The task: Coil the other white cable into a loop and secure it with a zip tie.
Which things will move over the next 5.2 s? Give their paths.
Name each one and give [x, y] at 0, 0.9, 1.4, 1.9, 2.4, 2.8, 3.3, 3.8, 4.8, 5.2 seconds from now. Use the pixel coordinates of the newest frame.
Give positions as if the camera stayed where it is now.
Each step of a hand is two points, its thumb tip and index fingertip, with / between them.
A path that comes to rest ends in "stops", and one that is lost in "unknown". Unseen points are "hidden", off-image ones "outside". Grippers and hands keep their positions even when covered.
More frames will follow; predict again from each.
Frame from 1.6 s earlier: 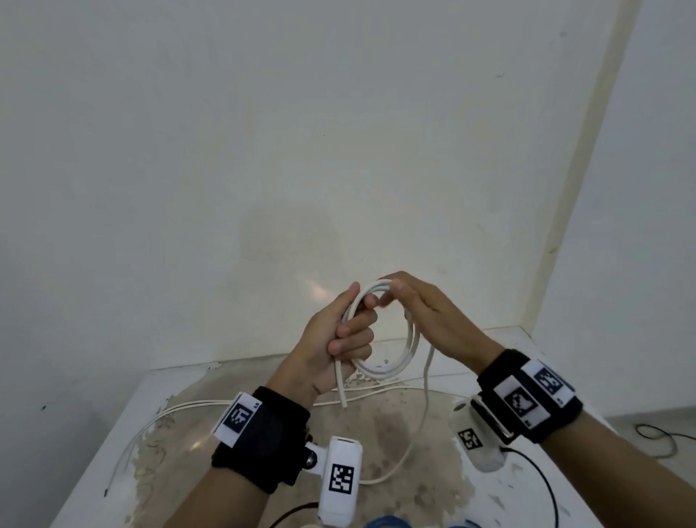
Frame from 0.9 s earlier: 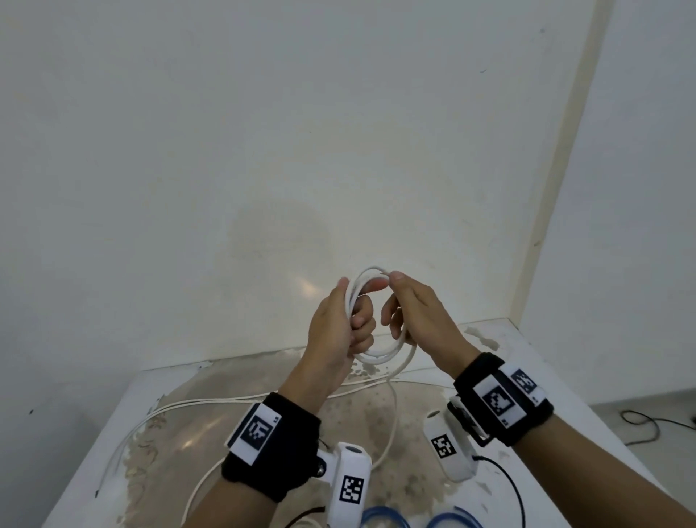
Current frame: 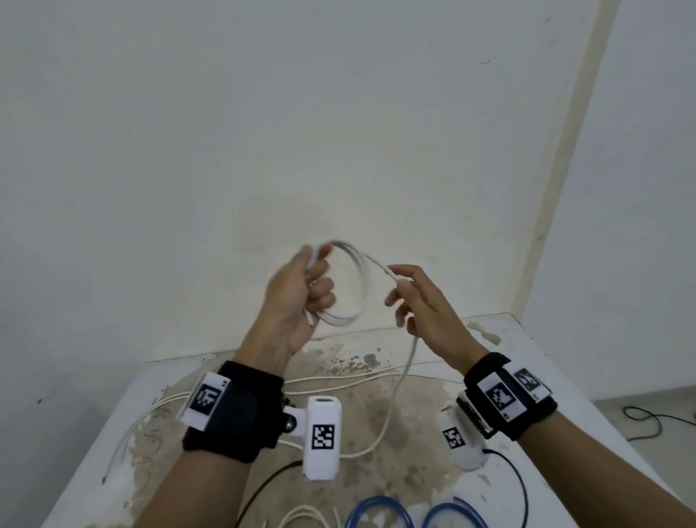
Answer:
white cable: [341, 284] [359, 312] [325, 265] [340, 316] [369, 312] [347, 320] [427, 396] [436, 396] [467, 438] [452, 445]
black zip tie: hidden hidden hidden hidden hidden hidden hidden [661, 523] [661, 523] [632, 504]
left hand: [303, 248]/[321, 251] [343, 276]/[364, 296] [279, 236]/[289, 243] [326, 277]/[343, 298] [335, 273]/[349, 286] [326, 278]/[348, 297] [408, 314]/[423, 358] [411, 324]/[431, 361] [465, 377]/[452, 412] [441, 390]/[442, 423]
right hand: [403, 283]/[388, 278] [371, 261]/[372, 268] [432, 279]/[416, 285] [379, 364]/[365, 366] [433, 332]/[414, 332] [388, 439]/[408, 451] [416, 345]/[407, 345] [451, 333]/[441, 354] [524, 414]/[507, 409] outside

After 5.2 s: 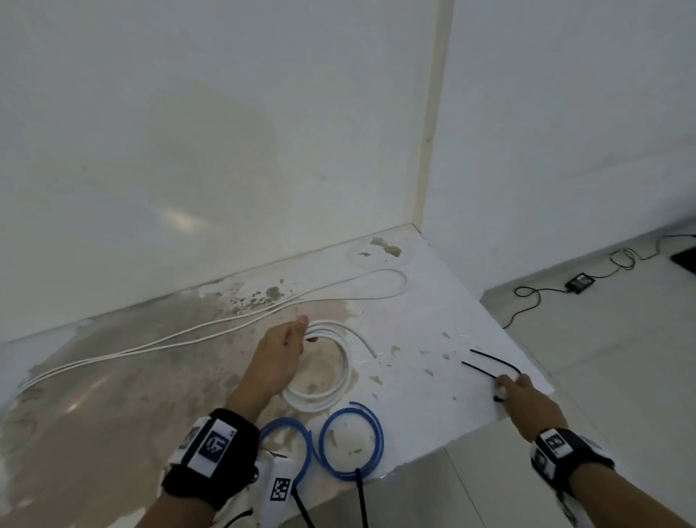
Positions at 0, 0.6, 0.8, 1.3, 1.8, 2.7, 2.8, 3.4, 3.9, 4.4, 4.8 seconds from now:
white cable: [319, 366] [298, 339] [301, 333] [303, 339] [302, 348] [280, 348] [278, 348] [276, 366] [274, 371] [269, 375] [271, 377]
black zip tie: [487, 373] [356, 369] [312, 321] [287, 291] [275, 293] [247, 278] [249, 281] [236, 306] [232, 313] [227, 319] [232, 321]
left hand: [304, 316]/[311, 346] [269, 298]/[279, 329] [267, 293]/[277, 324] [269, 299]/[283, 329] [264, 307]/[307, 326] [271, 279]/[283, 295] [267, 276]/[290, 274] [260, 293]/[277, 276] [252, 305]/[271, 288] [252, 306]/[272, 290] [257, 307]/[277, 293]
right hand: [513, 403]/[502, 387] [373, 341]/[376, 356] [336, 307]/[331, 320] [314, 299]/[311, 288] [309, 295]/[303, 288] [292, 294]/[295, 290] [291, 290]/[292, 291] [281, 298]/[285, 283] [283, 301]/[279, 280] [280, 308]/[273, 286] [286, 308]/[280, 286]

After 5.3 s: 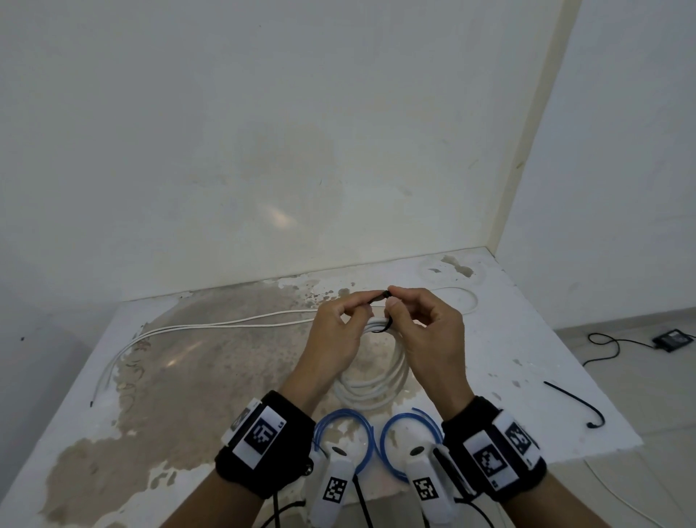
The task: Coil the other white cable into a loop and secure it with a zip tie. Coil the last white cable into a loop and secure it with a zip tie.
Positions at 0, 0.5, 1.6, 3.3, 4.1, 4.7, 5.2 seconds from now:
white cable: [371, 365] [361, 376] [344, 353] hidden hidden hidden hidden
black zip tie: [384, 305] [370, 326] [369, 301] hidden hidden hidden hidden
left hand: [366, 301]/[386, 286] [373, 303]/[388, 300] [371, 315]/[369, 322] unknown
right hand: [394, 302]/[390, 291] [378, 303]/[376, 305] [388, 279]/[390, 282] unknown

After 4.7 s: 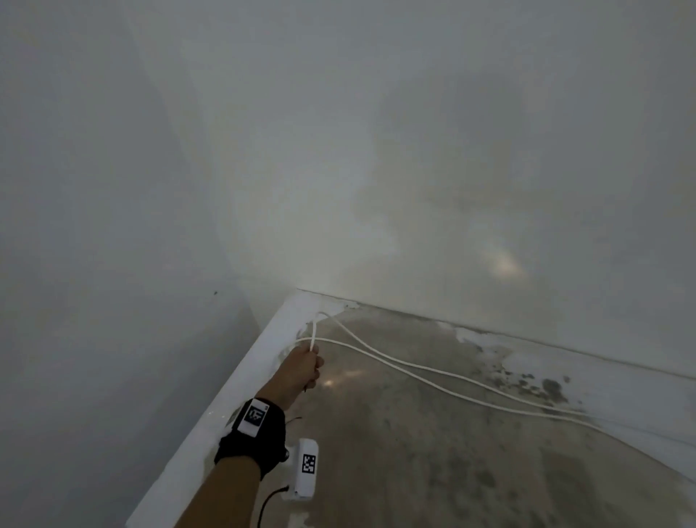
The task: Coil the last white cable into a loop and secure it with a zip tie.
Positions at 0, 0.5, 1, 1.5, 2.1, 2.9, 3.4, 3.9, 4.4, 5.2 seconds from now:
white cable: hidden hidden outside outside outside outside outside [666, 408] outside outside

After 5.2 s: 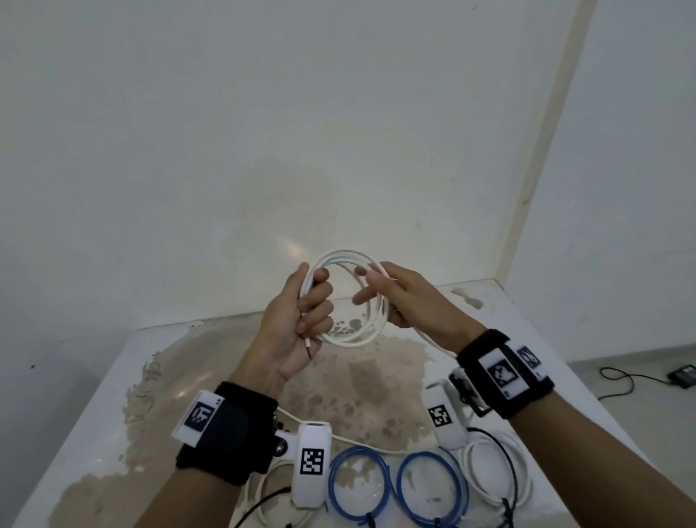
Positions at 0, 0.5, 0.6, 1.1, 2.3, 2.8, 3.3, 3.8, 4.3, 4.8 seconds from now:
white cable: [347, 297] [354, 296] [353, 292] [251, 263] [378, 322] [381, 305] [296, 261] [354, 304] [322, 279] [351, 308]
left hand: [309, 265]/[321, 281] [307, 285]/[323, 298] [304, 276]/[325, 292] [198, 251]/[213, 264] [351, 284]/[352, 312] [339, 280]/[358, 297] [249, 250]/[264, 257] [334, 271]/[350, 295] [278, 256]/[293, 268] [302, 291]/[333, 304]
right hand: [368, 270]/[357, 274] [365, 263]/[375, 280] [368, 258]/[378, 273] [410, 290]/[404, 299] [382, 256]/[381, 270] [394, 275]/[410, 288] [396, 293]/[383, 291] [355, 294]/[349, 296] [393, 265]/[365, 296] [383, 277]/[364, 291]

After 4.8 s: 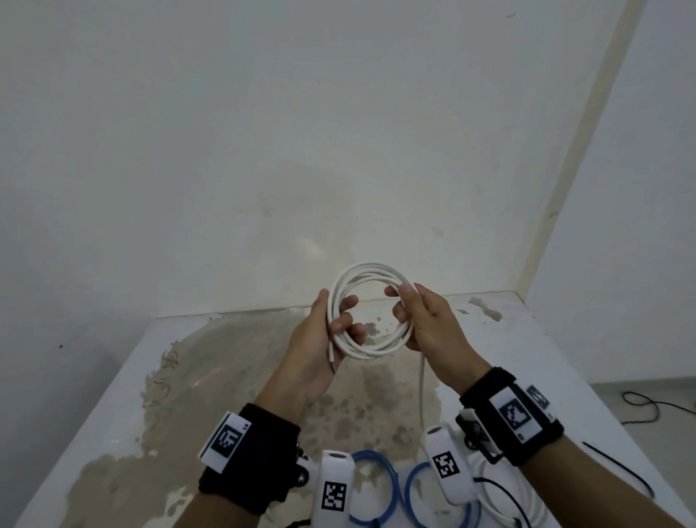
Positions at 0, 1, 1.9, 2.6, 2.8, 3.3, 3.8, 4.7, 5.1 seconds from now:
white cable: [372, 310] [367, 332] [389, 352] [353, 349] [354, 342] [447, 334] [479, 314] [434, 330] [445, 341]
left hand: [324, 291]/[354, 305] [347, 294]/[363, 330] [352, 306]/[372, 331] [306, 331]/[336, 342] [312, 321]/[340, 335] [380, 304]/[385, 296] [442, 275]/[455, 295] [407, 300]/[417, 319] [419, 309]/[428, 329]
right hand: [406, 282]/[386, 295] [387, 342]/[367, 355] [410, 333]/[405, 326] [402, 320]/[381, 355] [405, 319]/[376, 335] [467, 285]/[462, 311] [509, 281]/[484, 294] [657, 499]/[623, 471] [654, 501]/[641, 497]

